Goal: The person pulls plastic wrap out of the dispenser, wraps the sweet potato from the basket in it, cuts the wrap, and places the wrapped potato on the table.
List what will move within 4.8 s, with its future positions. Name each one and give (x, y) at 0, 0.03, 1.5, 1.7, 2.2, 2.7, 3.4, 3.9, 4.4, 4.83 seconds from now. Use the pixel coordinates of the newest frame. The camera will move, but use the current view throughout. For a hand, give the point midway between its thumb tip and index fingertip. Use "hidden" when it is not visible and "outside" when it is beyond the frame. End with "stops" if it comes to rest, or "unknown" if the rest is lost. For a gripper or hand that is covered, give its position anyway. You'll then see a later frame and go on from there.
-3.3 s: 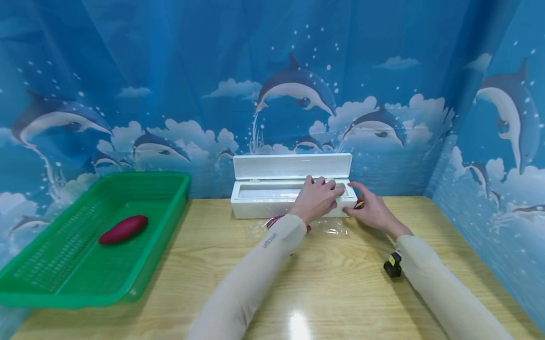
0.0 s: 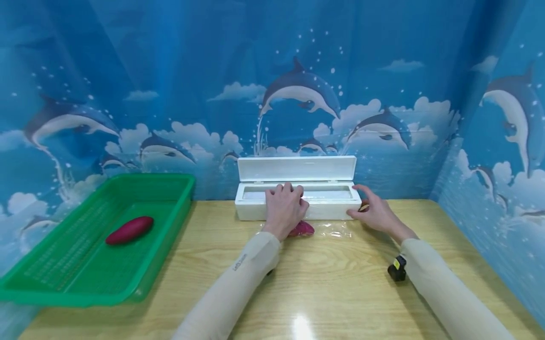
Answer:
purple sweet potato: (301, 230) (301, 230) (301, 230) (301, 230) (301, 230) (301, 230) (301, 230) (301, 230) (301, 230) (290, 232)
left hand: (302, 199) (302, 199) (272, 198) (272, 198) (266, 199) (250, 199) (263, 204) (262, 218) (262, 242) (287, 232)
right hand: (350, 199) (350, 199) (350, 199) (349, 199) (350, 199) (350, 199) (350, 200) (352, 204) (361, 224) (333, 231)

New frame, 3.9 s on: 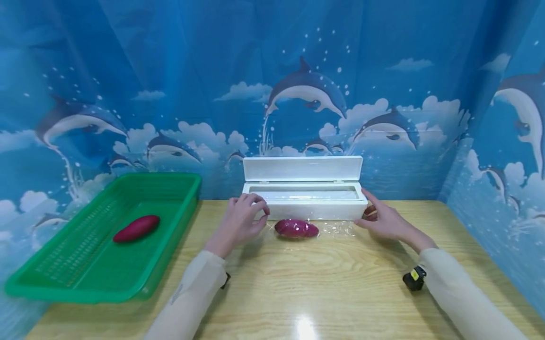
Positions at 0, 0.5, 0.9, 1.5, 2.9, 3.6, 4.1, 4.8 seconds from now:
purple sweet potato: (296, 229) (296, 229) (298, 233) (308, 238) (297, 235) (302, 238) (306, 238) (307, 235)
clear plastic wrap sheet: (320, 229) (320, 229) (322, 236) (326, 231) (300, 235) (303, 238) (306, 238) (308, 235)
left hand: (267, 217) (268, 242) (293, 233) (307, 237) (281, 230) (295, 229) (296, 240) (295, 237)
right hand: (358, 204) (367, 225) (339, 231) (336, 221) (303, 237) (310, 235) (311, 237) (308, 240)

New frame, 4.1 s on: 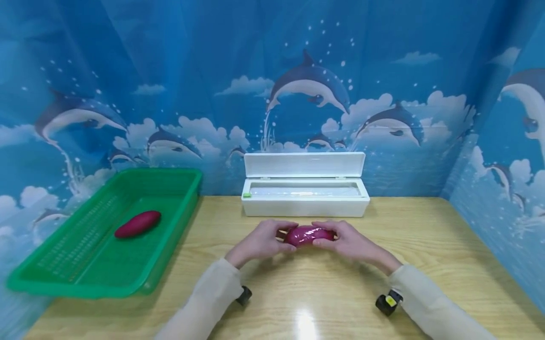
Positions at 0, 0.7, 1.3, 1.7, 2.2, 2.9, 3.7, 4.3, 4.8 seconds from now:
purple sweet potato: (307, 235) (310, 232) (358, 222) (406, 210) (415, 209) stops
clear plastic wrap sheet: (307, 235) (310, 232) (358, 222) (406, 210) (415, 209) stops
left hand: (297, 237) (296, 233) (279, 206) (282, 205) (281, 205) (281, 205) (278, 201) (273, 194) (268, 189)
right hand: (312, 234) (310, 237) (364, 224) (409, 211) (415, 211) (415, 212) (425, 198) (365, 191) (343, 187)

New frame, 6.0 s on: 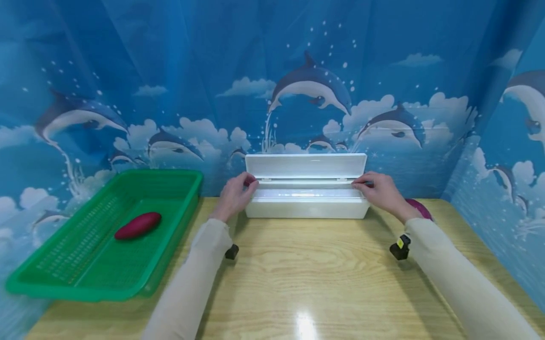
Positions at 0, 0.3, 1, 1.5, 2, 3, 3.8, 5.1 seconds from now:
clear plastic wrap sheet: (305, 188) (305, 186) (306, 183) (306, 180) (307, 176) (307, 171) (307, 168) (308, 161)
left hand: (256, 181) (256, 178) (253, 169) (252, 165) (251, 160) (249, 150) (248, 146) (245, 132)
right hand: (353, 185) (353, 179) (358, 168) (360, 164) (362, 158) (366, 148) (367, 142) (374, 127)

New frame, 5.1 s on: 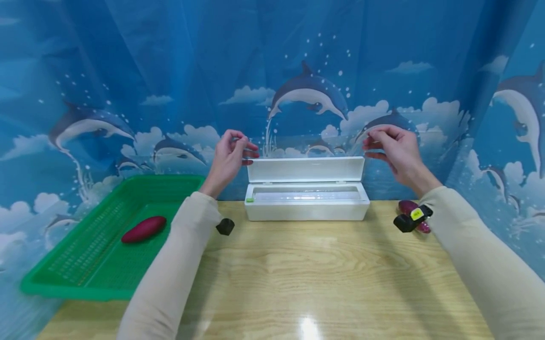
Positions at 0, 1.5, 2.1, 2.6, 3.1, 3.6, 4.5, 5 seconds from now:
clear plastic wrap sheet: (307, 164) (307, 156) (309, 165) (311, 193) (312, 217) (312, 233) (312, 247) (312, 249)
left hand: (246, 137) (243, 124) (241, 146) (241, 192) (247, 229) (255, 250) (263, 282) (262, 286)
right hand: (369, 131) (374, 116) (382, 131) (390, 183) (385, 227) (377, 255) (369, 282) (374, 270)

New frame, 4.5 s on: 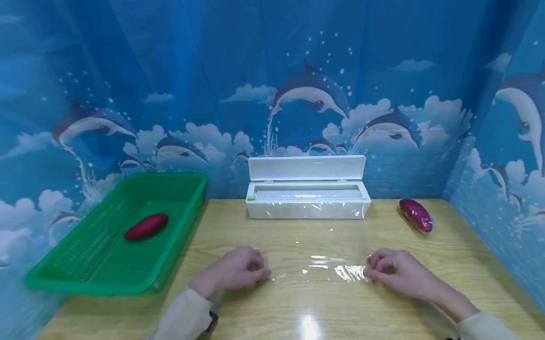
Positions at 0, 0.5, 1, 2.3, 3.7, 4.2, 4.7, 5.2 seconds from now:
purple sweet potato: (146, 227) (146, 227) (146, 227) (146, 227) (170, 179) (214, 191) (254, 215) (292, 231)
left hand: (264, 279) (263, 283) (256, 270) (158, 210) (174, 180) (218, 195) (259, 220) (297, 233)
right hand: (370, 280) (375, 268) (374, 256) (357, 261) stops

